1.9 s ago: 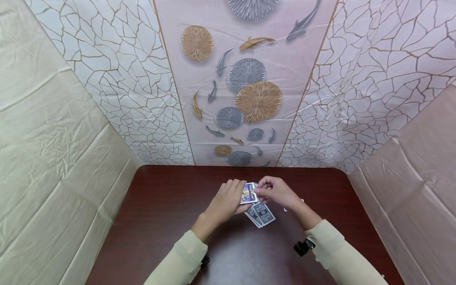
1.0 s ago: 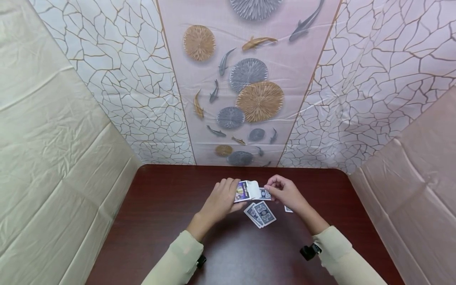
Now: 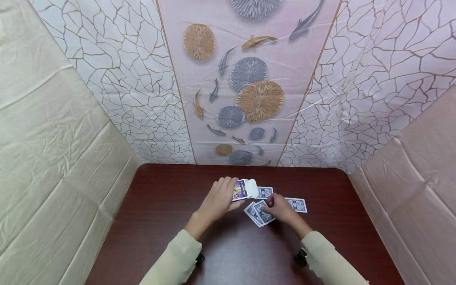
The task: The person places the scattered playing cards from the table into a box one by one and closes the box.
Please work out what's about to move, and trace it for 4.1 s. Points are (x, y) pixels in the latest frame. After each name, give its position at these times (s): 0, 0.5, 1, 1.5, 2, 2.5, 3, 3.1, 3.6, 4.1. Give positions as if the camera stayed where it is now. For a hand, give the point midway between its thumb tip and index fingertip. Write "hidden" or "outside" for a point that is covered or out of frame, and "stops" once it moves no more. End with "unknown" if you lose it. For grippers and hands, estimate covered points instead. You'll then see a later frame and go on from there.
blue-backed playing card: (264, 212) (263, 212) (264, 211) (264, 210) (264, 209) (269, 208) (276, 205) (276, 204) (277, 191) (275, 184)
right hand: (269, 204) (269, 210) (271, 210) (271, 209) (273, 207) (277, 203) (281, 199) (282, 198) (285, 185) (283, 179)

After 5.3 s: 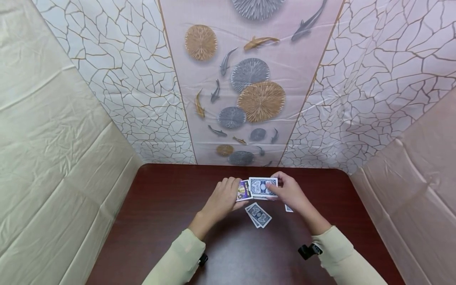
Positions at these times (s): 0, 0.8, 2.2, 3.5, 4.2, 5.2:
right hand: (272, 183) (266, 185) (259, 188) (269, 190) (266, 208) (265, 213)

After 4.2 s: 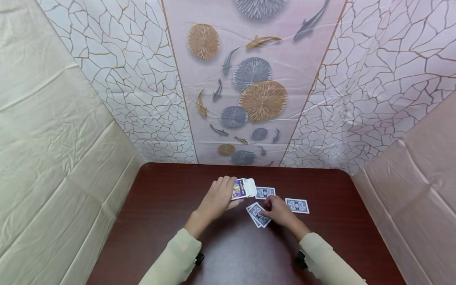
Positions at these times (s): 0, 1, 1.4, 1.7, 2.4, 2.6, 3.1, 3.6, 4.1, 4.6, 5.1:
purple and white card box: (237, 189) (237, 189) (236, 190) (236, 190) (237, 190) (238, 190) (242, 190) (244, 189) stops
blue-backed playing card: (261, 215) (259, 212) (261, 211) (263, 210) (267, 200) (270, 195) (275, 185) (276, 180) (269, 182) (269, 185) (268, 187)
left hand: (243, 189) (243, 189) (242, 190) (242, 189) (242, 190) (243, 190) (248, 190) (250, 189) (251, 187) stops
right hand: (267, 208) (266, 213) (268, 210) (271, 209) (274, 197) (276, 193) (281, 183) (283, 178) (277, 179) (276, 181) (274, 183)

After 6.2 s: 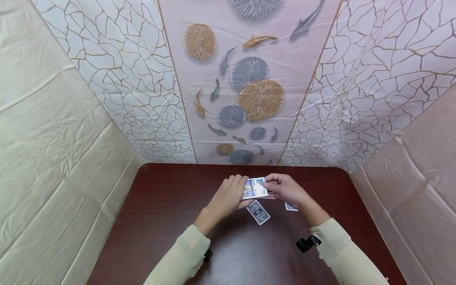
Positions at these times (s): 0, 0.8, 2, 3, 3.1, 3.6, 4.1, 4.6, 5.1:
right hand: (266, 184) (262, 186) (286, 184) (298, 201) (298, 201) (299, 204) (301, 203) (302, 200) (303, 199)

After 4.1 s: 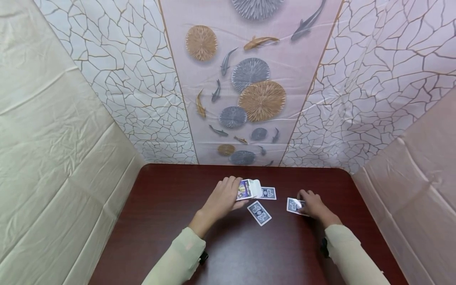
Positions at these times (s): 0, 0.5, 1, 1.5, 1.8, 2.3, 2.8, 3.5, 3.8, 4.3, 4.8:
blue-backed playing card: (299, 207) (299, 205) (297, 202) (294, 197) (292, 192) (286, 184) (274, 183) (268, 184) (268, 188) (268, 190) (264, 191)
right hand: (303, 204) (303, 201) (304, 199) (301, 195) (300, 188) (294, 180) (283, 180) (276, 181) (275, 184) (275, 185) (271, 187)

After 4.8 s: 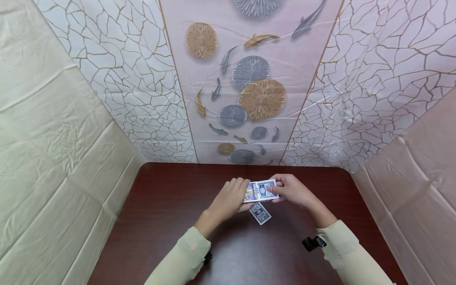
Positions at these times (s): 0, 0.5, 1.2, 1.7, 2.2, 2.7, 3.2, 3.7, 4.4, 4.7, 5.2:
blue-backed playing card: (264, 190) (261, 189) (255, 190) (250, 191) hidden hidden hidden hidden hidden hidden hidden
right hand: (271, 186) (272, 184) (268, 187) (265, 189) (263, 188) (270, 183) (269, 196) (267, 210) stops

